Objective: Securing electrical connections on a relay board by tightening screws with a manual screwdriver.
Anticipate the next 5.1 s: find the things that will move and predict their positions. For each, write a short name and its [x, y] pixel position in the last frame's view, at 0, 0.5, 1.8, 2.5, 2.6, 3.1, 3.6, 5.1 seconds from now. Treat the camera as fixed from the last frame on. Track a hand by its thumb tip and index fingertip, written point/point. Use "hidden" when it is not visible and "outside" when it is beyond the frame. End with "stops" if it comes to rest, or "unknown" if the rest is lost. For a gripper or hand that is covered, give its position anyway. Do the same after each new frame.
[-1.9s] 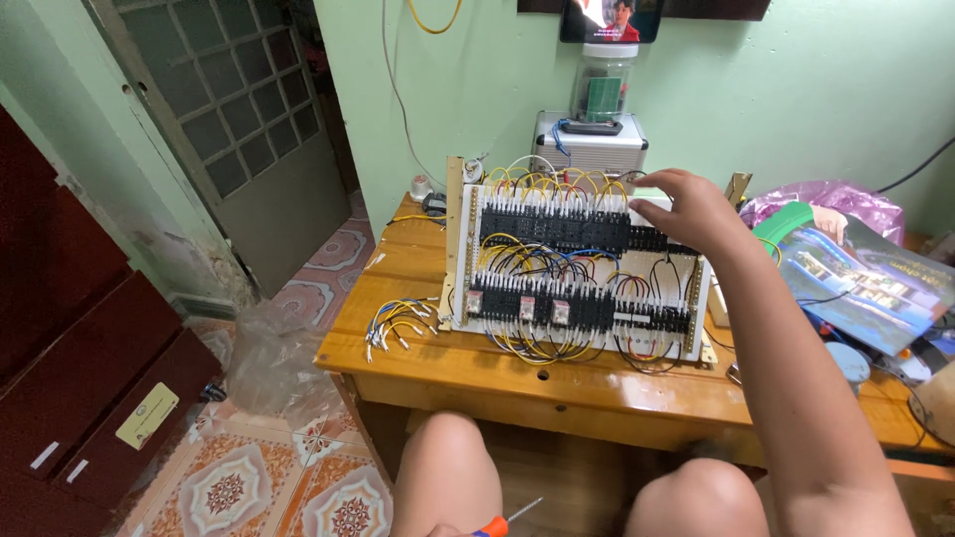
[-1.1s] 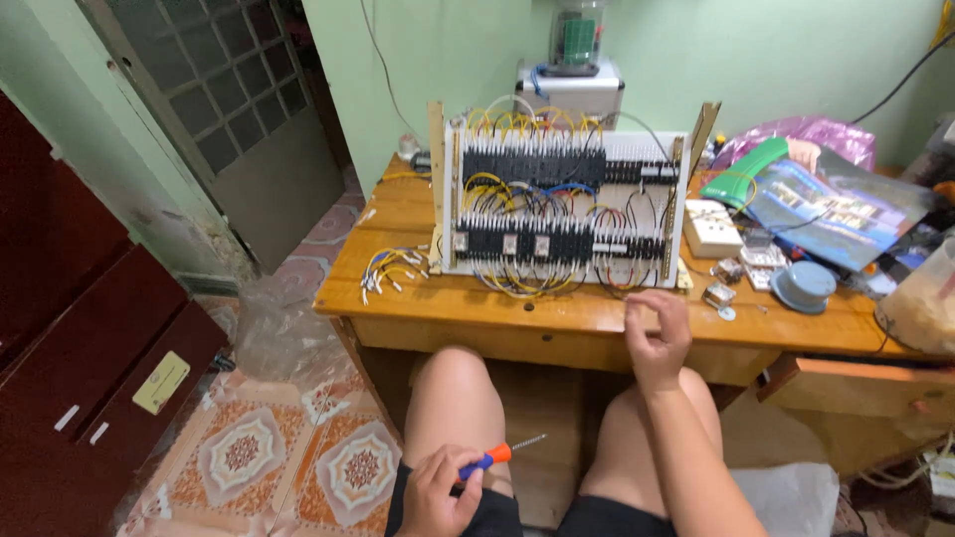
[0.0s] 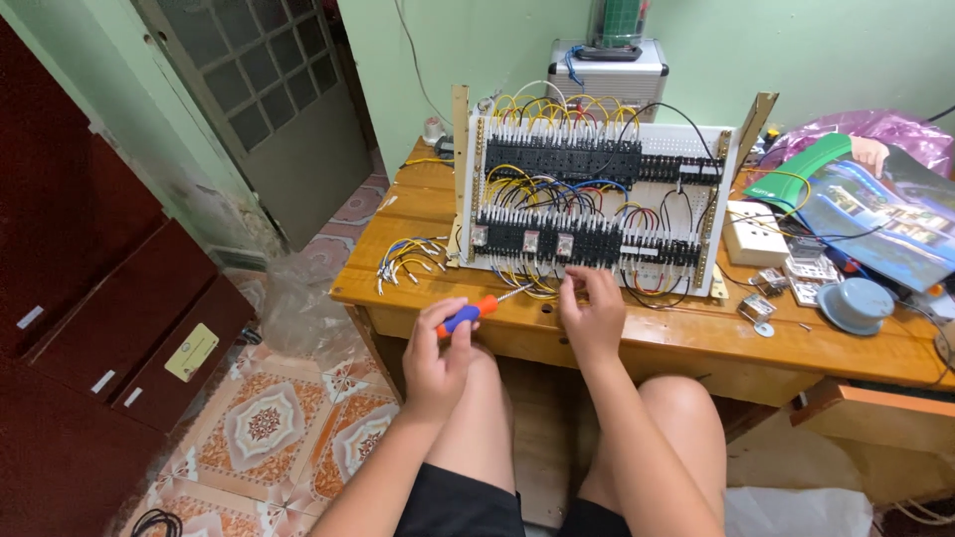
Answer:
orange and blue screwdriver: [482, 307] [491, 267] [517, 262] [505, 261] [505, 259] [505, 263] [506, 264] hidden
left hand: [461, 323]/[457, 306] [483, 277]/[479, 261] [519, 276]/[514, 239] [517, 274]/[507, 219] [510, 268]/[510, 221] [518, 269]/[506, 233] [507, 278]/[514, 236] [596, 281]/[607, 268]
right hand: [568, 280]/[565, 274] [532, 279]/[528, 274] [526, 281]/[531, 281] [526, 282]/[530, 282] [526, 281]/[530, 282] [525, 292]/[530, 291] [551, 319]/[556, 319] [569, 322]/[559, 302]

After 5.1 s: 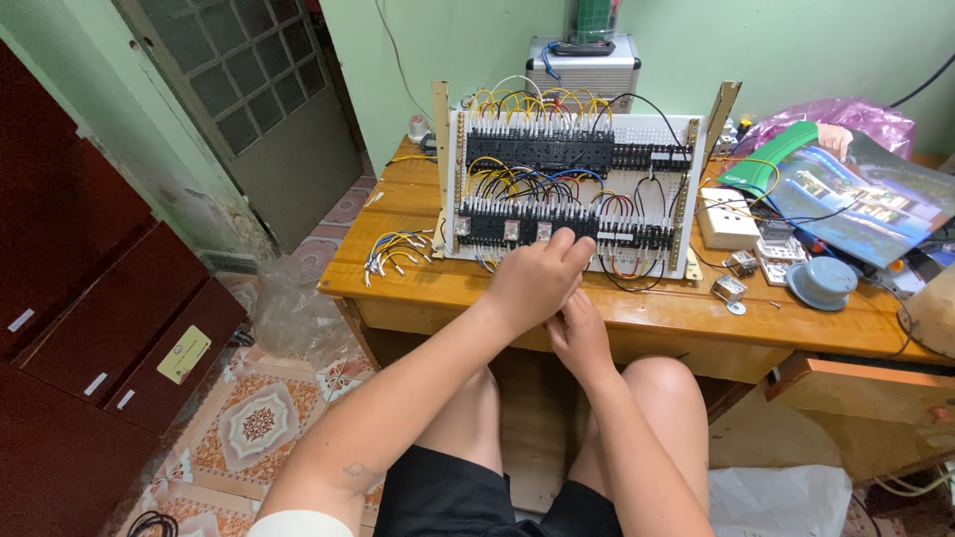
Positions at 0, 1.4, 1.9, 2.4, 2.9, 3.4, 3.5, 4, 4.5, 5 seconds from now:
orange and blue screwdriver: hidden [472, 451] [481, 445] [490, 439] [434, 288] [455, 258] stops
left hand: [572, 264]/[582, 251] [445, 459]/[446, 452] unknown
right hand: [552, 309]/[541, 289] [450, 264]/[452, 265] [379, 244]/[389, 236] [418, 261]/[416, 258] [484, 290]/[481, 281] [486, 272]/[487, 273] [480, 277]/[484, 281] [479, 268]/[487, 271] [479, 270]/[487, 269] [484, 278]/[490, 280]

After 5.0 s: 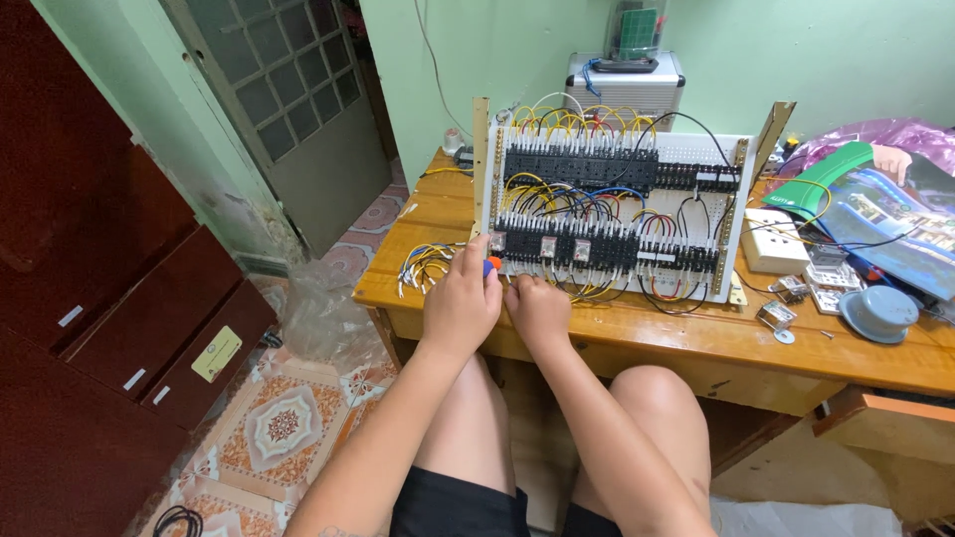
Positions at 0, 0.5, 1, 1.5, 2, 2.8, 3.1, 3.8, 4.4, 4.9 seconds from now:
orange and blue screwdriver: [492, 264] [525, 285] [555, 280] [569, 280] hidden hidden [575, 270] [570, 270] [587, 274] [634, 271]
left hand: [492, 276]/[487, 236] [526, 298]/[527, 278] [550, 294]/[554, 280] [562, 292]/[569, 280] [583, 295]/[595, 276] [583, 283]/[587, 243] [582, 280]/[576, 248] [571, 281]/[568, 249] [580, 287]/[593, 267] [628, 281]/[640, 264]
right hand: [514, 290]/[520, 293] [532, 330]/[539, 327] [567, 288]/[567, 282] [579, 281]/[581, 282] [582, 293]/[586, 286] [583, 288]/[586, 287] [579, 289]/[584, 290] [572, 301]/[582, 296] [654, 307]/[661, 289] [629, 291]/[635, 283]

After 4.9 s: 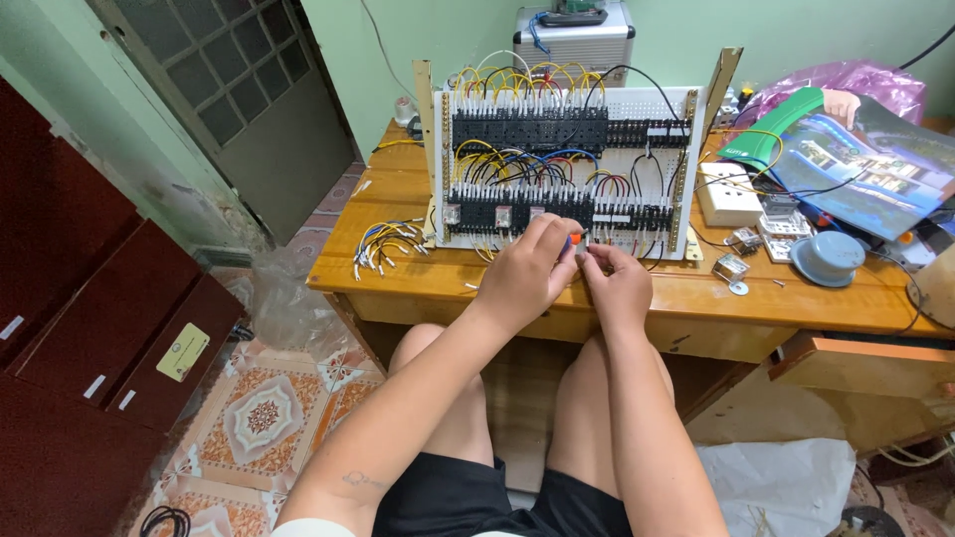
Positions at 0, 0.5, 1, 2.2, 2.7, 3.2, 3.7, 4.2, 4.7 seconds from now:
orange and blue screwdriver: [573, 239] [598, 248] hidden [576, 254] [567, 256] [557, 260] [388, 428] [401, 451] [402, 403]
short jumper wire with white ends: hidden hidden hidden hidden hidden hidden [420, 245] [384, 236] hidden
left hand: [569, 249]/[578, 230] [597, 264]/[614, 250] [598, 255]/[617, 229] [597, 280]/[591, 258] [628, 257]/[619, 241] [561, 282]/[554, 252] [345, 455]/[368, 441] [355, 475]/[383, 464] [379, 431]/[383, 415]
right hand: [581, 257]/[587, 249] [595, 266]/[595, 269] [593, 262]/[593, 273] [587, 279]/[589, 280] [576, 277]/[578, 281] [572, 281]/[577, 283] [425, 245]/[431, 266] [396, 212]/[396, 216] [498, 262]/[493, 266]

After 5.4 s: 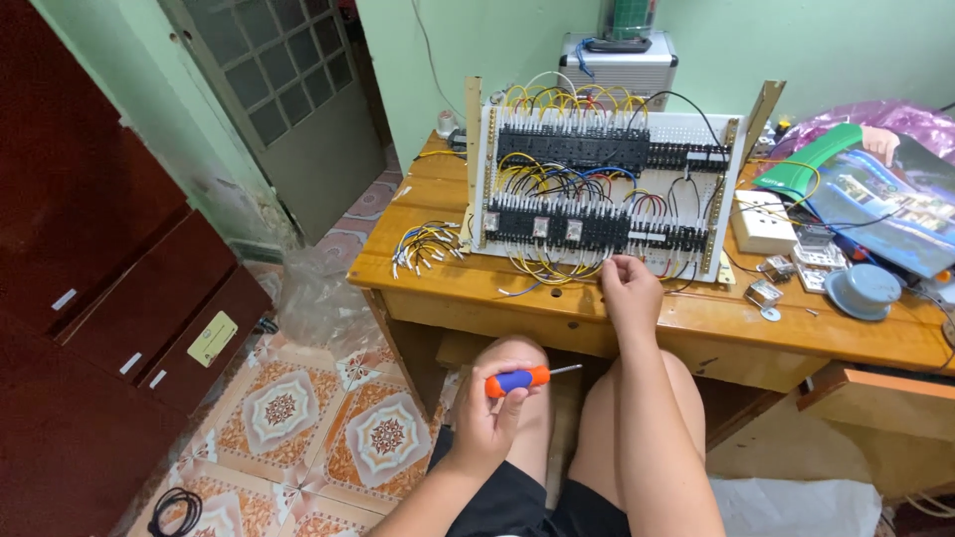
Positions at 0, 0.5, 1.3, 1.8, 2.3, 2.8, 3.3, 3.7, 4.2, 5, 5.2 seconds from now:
orange and blue screwdriver: [531, 376] [516, 314] [546, 252] [560, 257] hidden hidden hidden hidden hidden hidden hidden
left hand: [518, 390]/[517, 368] [514, 324]/[506, 311] [546, 261]/[545, 252] [560, 282]/[565, 267] [557, 272]/[563, 253] [566, 265]/[571, 242] [578, 268]/[576, 245] [575, 272]/[582, 233] [579, 268]/[575, 248] [582, 264]/[581, 220] [572, 264]/[580, 223]
right hand: [608, 263]/[603, 264] [607, 272]/[613, 261] [558, 259]/[566, 259] [562, 264]/[563, 266] [558, 263]/[564, 267] [566, 260]/[567, 262] [569, 264]/[568, 268] [566, 265]/[567, 272] [572, 262]/[568, 270] stops

